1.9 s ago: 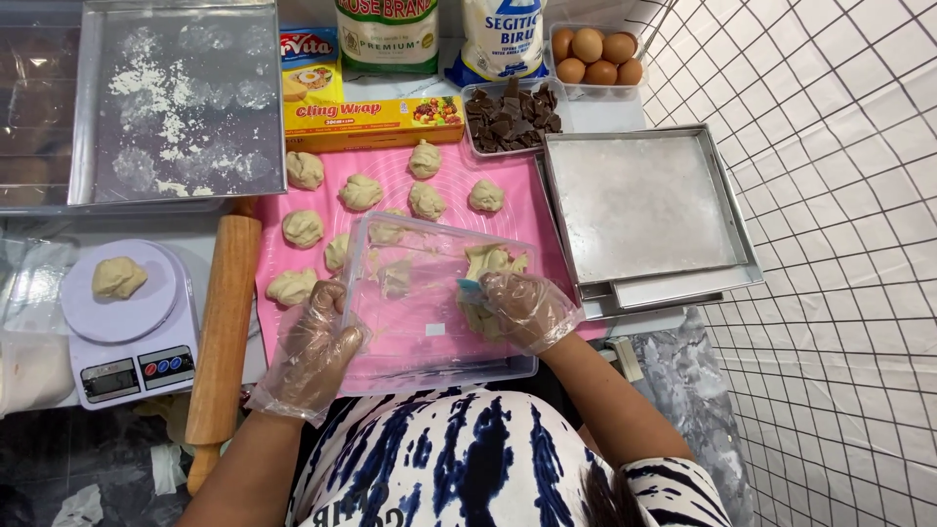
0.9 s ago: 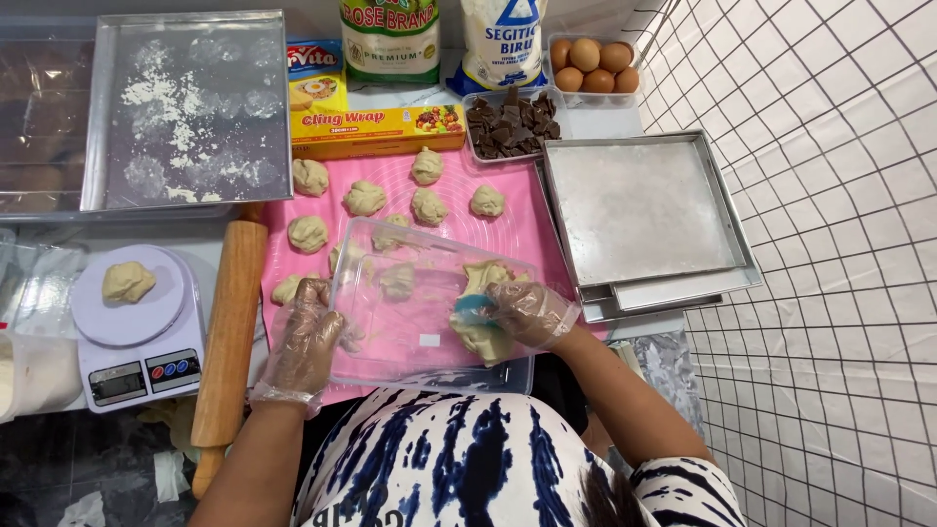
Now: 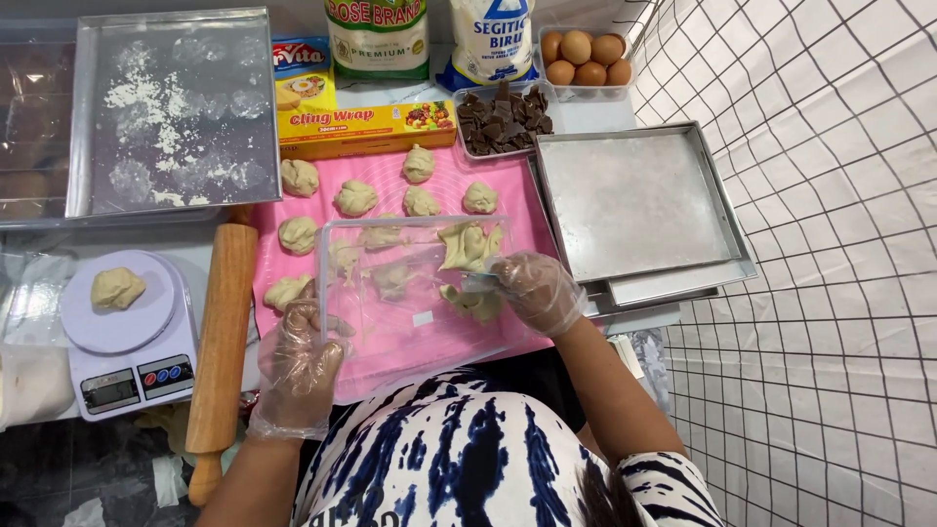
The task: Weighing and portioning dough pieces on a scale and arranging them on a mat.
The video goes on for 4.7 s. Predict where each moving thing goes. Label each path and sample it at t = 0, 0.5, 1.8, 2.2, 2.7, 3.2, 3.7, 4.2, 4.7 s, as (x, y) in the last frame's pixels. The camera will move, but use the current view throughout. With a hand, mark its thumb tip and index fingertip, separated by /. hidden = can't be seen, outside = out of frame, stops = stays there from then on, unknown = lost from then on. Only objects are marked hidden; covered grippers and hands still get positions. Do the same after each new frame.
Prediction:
clear plastic dough container: (422, 303) (423, 307) (418, 300) (319, 280) outside outside outside stops
blue plastic dough scraper: (482, 280) (471, 264) (558, 240) (542, 285) (505, 294) (496, 302) stops
smooth lump of dough: (471, 302) (472, 306) (479, 326) (437, 283) (37, 90) (28, 79) (50, 67) (50, 61) (43, 61)
ragged mass of dough: (468, 246) (457, 241) (466, 256) (350, 216) outside outside outside outside outside
left hand: (341, 331)/(325, 333) (333, 330)/(319, 330) (325, 340)/(320, 335) (186, 360)/(160, 350) outside outside (57, 250)/outside (35, 77)/(21, 63) (35, 115)/(39, 105)
right hand: (493, 278)/(492, 268) (485, 266)/(489, 253) (533, 298)/(554, 243) (554, 270)/(567, 240) (510, 274)/(515, 244) (506, 286)/(507, 259) stops

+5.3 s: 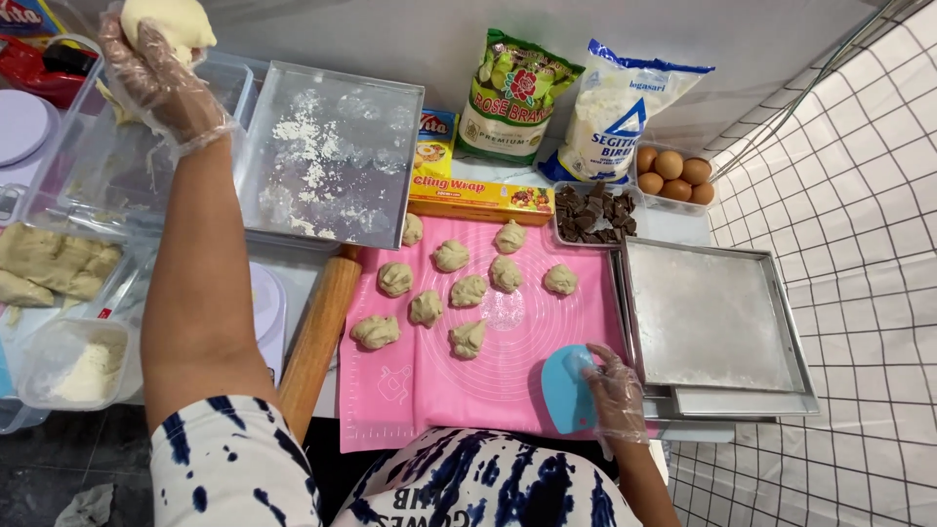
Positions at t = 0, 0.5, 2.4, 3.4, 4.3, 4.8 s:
blue plastic dough scraper: (568, 386) (594, 370) (593, 366) (526, 341) (579, 345) (546, 327)
smooth lump of dough: (168, 25) (510, 332) (542, 386) hidden (547, 384) (547, 390)
left hand: (146, 32)/(125, 12) (490, 321)/(498, 295) (564, 409)/(562, 376) (554, 397)/(562, 367) (530, 358)/(557, 358) (554, 375)/(566, 358)
right hand: (582, 367)/(586, 347) (598, 368)/(606, 351) (596, 381)/(597, 348) (531, 380)/(538, 358) (585, 360)/(577, 341) (576, 321)/(554, 319)

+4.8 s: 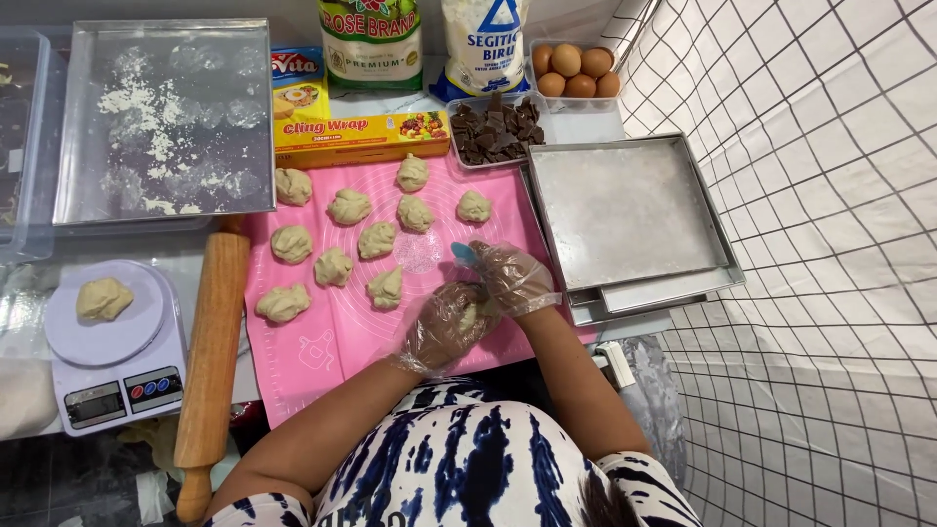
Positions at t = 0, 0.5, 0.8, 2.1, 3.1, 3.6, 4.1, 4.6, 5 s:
blue plastic dough scraper: (466, 255) (540, 255) (572, 300) (569, 276) (565, 280) (568, 285) (565, 286) (571, 286) (558, 278)
small dough scrap: hidden (493, 267) (497, 262) (254, 305) (11, 336) hidden hidden hidden hidden
left hand: (470, 297)/(485, 280) (459, 308)/(473, 279) (476, 235)/(475, 249) (222, 326)/(250, 295) (10, 335)/outside (90, 286)/(92, 287) (154, 305)/(115, 281) outside outside
right hand: (494, 242)/(472, 244) (565, 295)/(558, 261) (585, 297)/(611, 297) (584, 273)/(575, 255) (585, 284)/(556, 261) (589, 283)/(564, 257) (589, 279)/(560, 261) (597, 276)/(565, 255) (581, 271)/(550, 253)

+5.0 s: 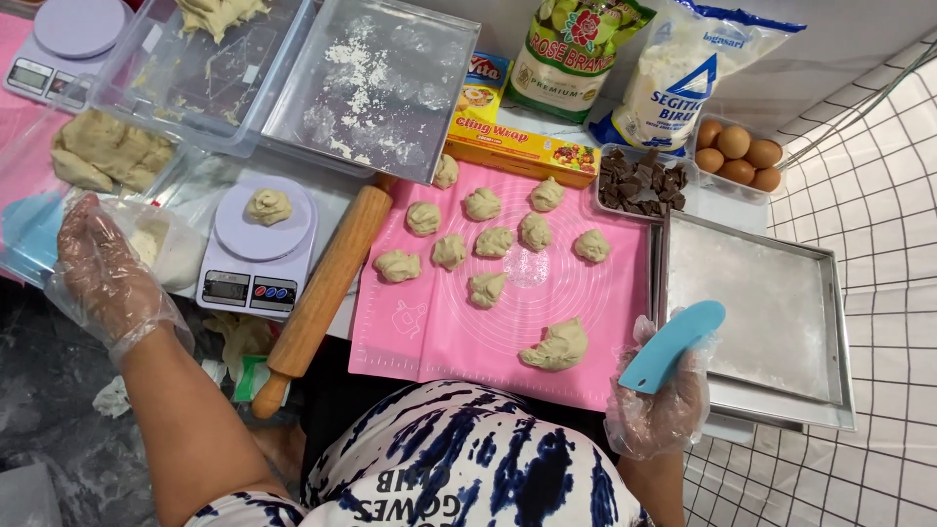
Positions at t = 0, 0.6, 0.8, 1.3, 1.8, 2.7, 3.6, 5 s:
blue plastic dough scraper: (672, 346) (670, 345) (672, 345) (616, 339) (579, 331) (545, 305) (751, 393) (768, 418)
small dough scrap: hidden hidden hidden hidden hidden hidden (615, 304) (254, 210)
left hand: (123, 223)/(117, 210) (147, 227)/(127, 213) (179, 226)/(155, 209) (537, 359)/(539, 324) (528, 369)/(552, 363) (556, 365)/(553, 347) (568, 334)/(571, 320) (194, 192)/(211, 182)
right hand: (702, 348)/(670, 319) (696, 351)/(674, 312) (686, 353)/(676, 314) (646, 355)/(652, 343) (605, 355)/(601, 328) (555, 319)/(563, 317) (650, 421)/(758, 397) (754, 419)/(804, 440)

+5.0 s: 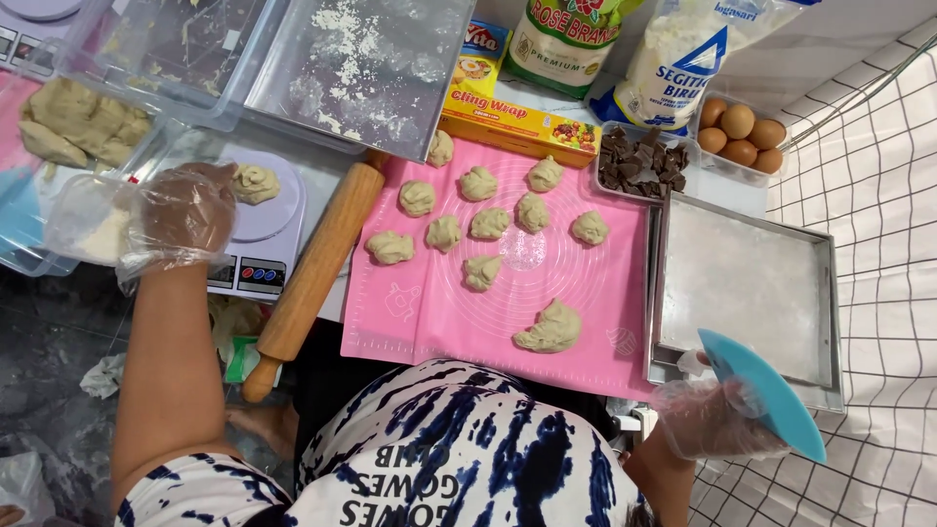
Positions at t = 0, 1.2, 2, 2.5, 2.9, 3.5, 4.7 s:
left hand: (172, 157)/(190, 147) (206, 178)/(203, 143) (186, 158)/(174, 147) (226, 176)/(226, 181) (217, 186)/(237, 178) (215, 214)/(239, 168) (227, 189)/(217, 191)
right hand: (748, 394)/(797, 414) (748, 379)/(799, 406) (746, 381)/(807, 414) (746, 374)/(793, 401) (745, 372)/(771, 393) (738, 377)/(793, 405) (728, 387)/(787, 406)

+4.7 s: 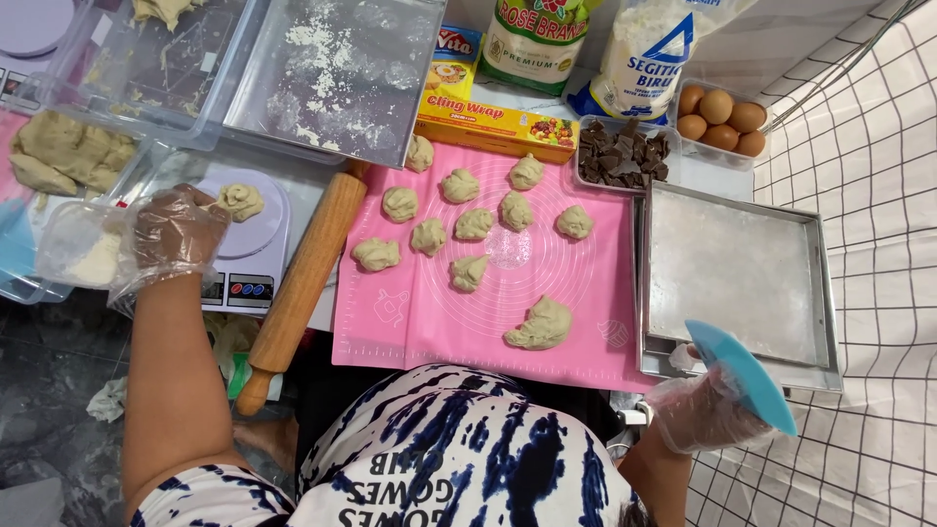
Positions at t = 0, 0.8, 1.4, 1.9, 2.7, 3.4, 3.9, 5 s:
blue plastic dough scraper: (742, 375) (741, 373) (749, 386) (742, 377) (723, 348) (722, 353) (728, 361) (729, 367)
left hand: (218, 210)/(208, 212) (187, 201)/(197, 190) (542, 345)/(550, 343) (528, 355)/(546, 309) (164, 211)/(139, 194) (233, 213)/(232, 207) (208, 194)/(213, 202) (288, 244)/(303, 241)
right hand: (718, 372)/(777, 387) (677, 401)/(768, 379) (696, 385)/(764, 392) (744, 403)/(786, 384) (670, 374)/(758, 364) (649, 397)/(733, 347) (682, 362)/(754, 361) (692, 369)/(740, 361)

